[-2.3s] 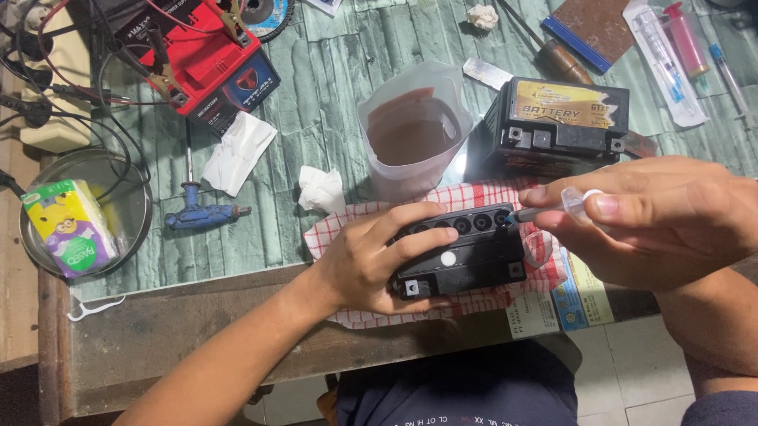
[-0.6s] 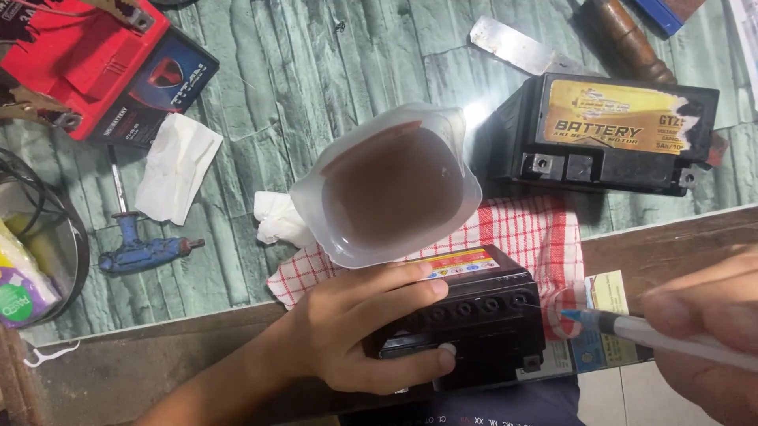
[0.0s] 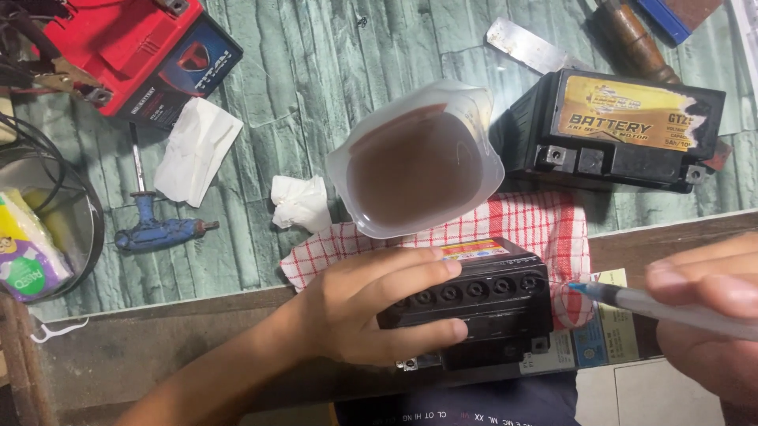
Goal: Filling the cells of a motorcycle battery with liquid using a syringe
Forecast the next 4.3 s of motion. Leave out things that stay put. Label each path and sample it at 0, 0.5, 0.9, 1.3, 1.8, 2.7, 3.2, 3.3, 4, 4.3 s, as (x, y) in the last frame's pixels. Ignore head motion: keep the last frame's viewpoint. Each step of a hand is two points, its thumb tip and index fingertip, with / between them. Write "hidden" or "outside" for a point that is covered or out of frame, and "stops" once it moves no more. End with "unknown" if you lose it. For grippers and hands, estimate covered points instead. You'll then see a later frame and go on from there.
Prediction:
clear syringe with blue needle hub: (663, 309) (725, 211) outside (604, 152) (589, 184) (571, 165) (593, 153) (599, 150) (638, 136) (641, 127)
left hand: (448, 316)/(466, 318) (391, 397)/(453, 311) outside/(453, 329) (402, 419)/(391, 359) (556, 215)/(528, 205) (573, 227)/(512, 212) (516, 193)/(509, 191) (513, 192)/(505, 188) (513, 195)/(495, 176) (499, 194)/(490, 185)
right hand: (700, 291)/(629, 298) (748, 185)/(753, 282) outside (526, 120)/outside (505, 236)/(675, 100) (536, 122)/(601, 136) (605, 111)/(664, 139) (620, 105)/(684, 131) outside outside

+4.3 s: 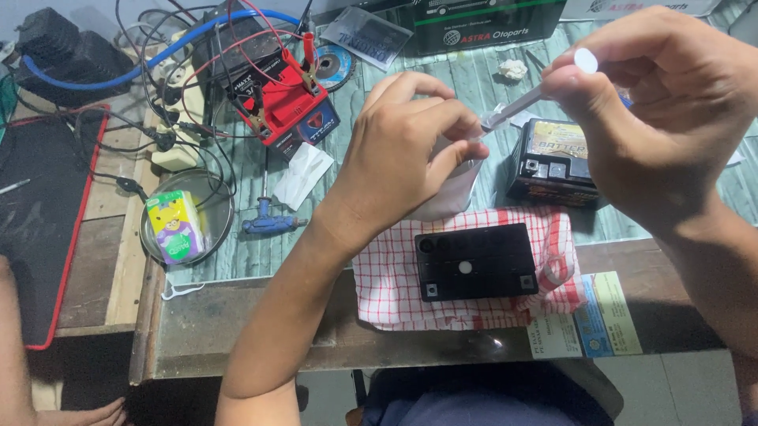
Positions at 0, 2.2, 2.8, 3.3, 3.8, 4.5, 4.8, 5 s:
clear syringe with blue needle hub: (519, 104) (497, 111) (500, 111) (496, 109) (506, 104) (508, 118) (516, 114) (528, 110)
left hand: (476, 152)/(468, 141) (358, 402)/(369, 389) (302, 262)/(316, 257) unknown
right hand: (552, 57)/(569, 76) (483, 134)/(494, 106) (487, 133)/(499, 104) (483, 128)/(494, 97) (493, 119)/(512, 98) (512, 97)/(516, 110) (538, 79)/(529, 99) (560, 60)/(544, 92)

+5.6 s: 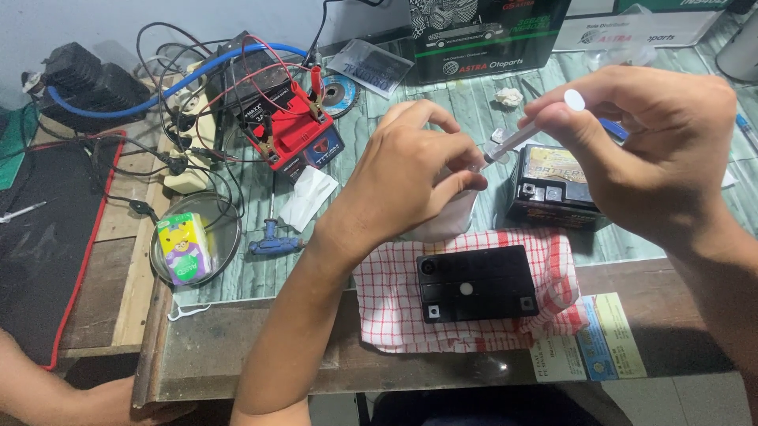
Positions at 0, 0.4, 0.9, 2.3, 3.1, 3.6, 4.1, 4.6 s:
clear syringe with blue needle hub: (516, 137) (517, 138) (515, 139) (516, 136) (516, 129) (499, 125) (490, 131) (492, 203)
left hand: (482, 185)/(475, 167) (481, 184)/(473, 168) (478, 183)/(471, 167) (479, 177)/(465, 166) (480, 171)/(466, 158) (478, 160)/(468, 143) (460, 153)/(478, 136) (479, 187)/(477, 175)
right hand: (541, 95)/(531, 122) (542, 97)/(534, 120) (543, 98)/(533, 120) (547, 93)/(538, 110) (509, 134)/(529, 90) (482, 147)/(585, 52) (484, 154)/(546, 51) (477, 180)/(488, 181)

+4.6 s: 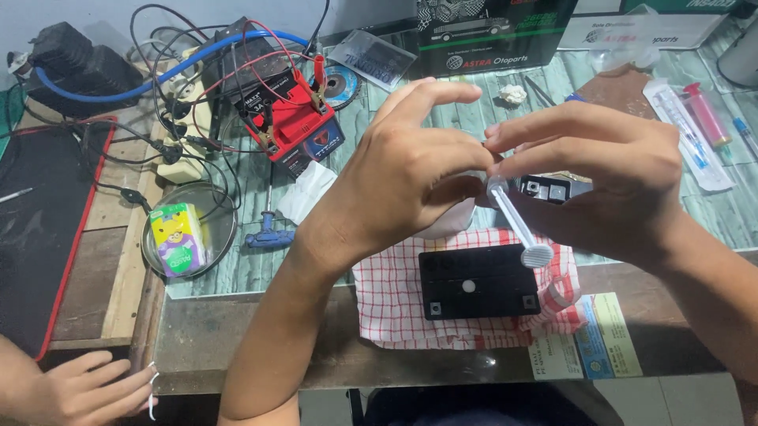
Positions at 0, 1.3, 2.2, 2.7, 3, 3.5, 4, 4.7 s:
clear syringe with blue needle hub: (502, 201) (528, 122) (534, 120) (539, 107) (517, 111) (402, 171) (372, 191) (378, 201)
left hand: (489, 185)/(488, 173) (476, 169)/(466, 148) (476, 167)/(479, 134) (477, 150)/(469, 145) (487, 136)/(481, 77) (411, 180)/(403, 162) (379, 204)/(366, 190) (386, 207)/(368, 197)
right hand: (488, 177)/(499, 179) (513, 147)/(514, 121) (494, 152)/(498, 125) (494, 139)/(497, 124) (489, 144)/(501, 130) (478, 192)/(483, 110) (469, 217)/(456, 127) (448, 184)/(441, 165)

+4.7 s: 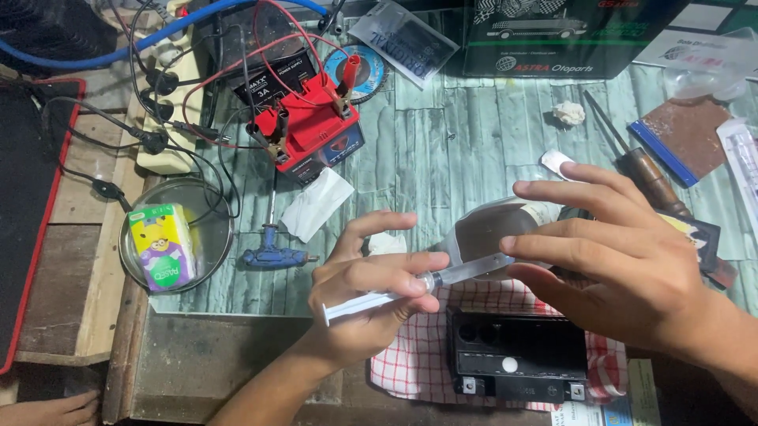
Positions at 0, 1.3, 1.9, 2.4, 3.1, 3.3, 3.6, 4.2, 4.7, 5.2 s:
clear syringe with blue needle hub: (424, 283) (514, 226) (540, 219) (619, 245) outside (702, 298) (695, 303) (666, 325) (630, 345) (627, 348)
left hand: (437, 299)/(415, 286) (563, 261)/(551, 240) (608, 265)/(574, 238) (635, 261)/(647, 214) (455, 205)/(454, 183) (431, 209)/(430, 187) (422, 221)/(420, 197) (666, 388)/(664, 300) outside/(741, 380) (598, 383)/(600, 350)
right hand: (511, 266)/(509, 246) (531, 264)/(528, 226) (533, 258)/(520, 225) (553, 256)/(557, 225) (664, 326)/(675, 280) (619, 321)/(632, 287) (612, 322)/(627, 291) (603, 335)/(606, 315) (598, 384)/(597, 336) outside/(717, 316)

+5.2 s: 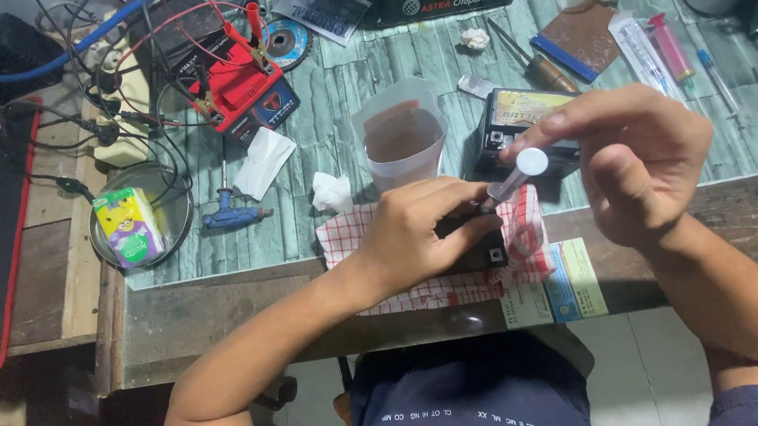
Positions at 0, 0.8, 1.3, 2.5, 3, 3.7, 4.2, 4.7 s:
left hand: (495, 224)/(490, 194) (446, 215)/(444, 177) (438, 209)/(428, 230) (442, 208)/(439, 243) (441, 207)/(434, 244) (445, 210)/(420, 244) (450, 208)/(429, 239) (452, 209)/(425, 241)
right hand: (606, 149)/(555, 125) (536, 149)/(480, 209) (540, 156)/(460, 170) (518, 178)/(451, 103) (518, 178)/(457, 105) (513, 185)/(459, 98) (506, 187)/(462, 107) (501, 186)/(461, 118)

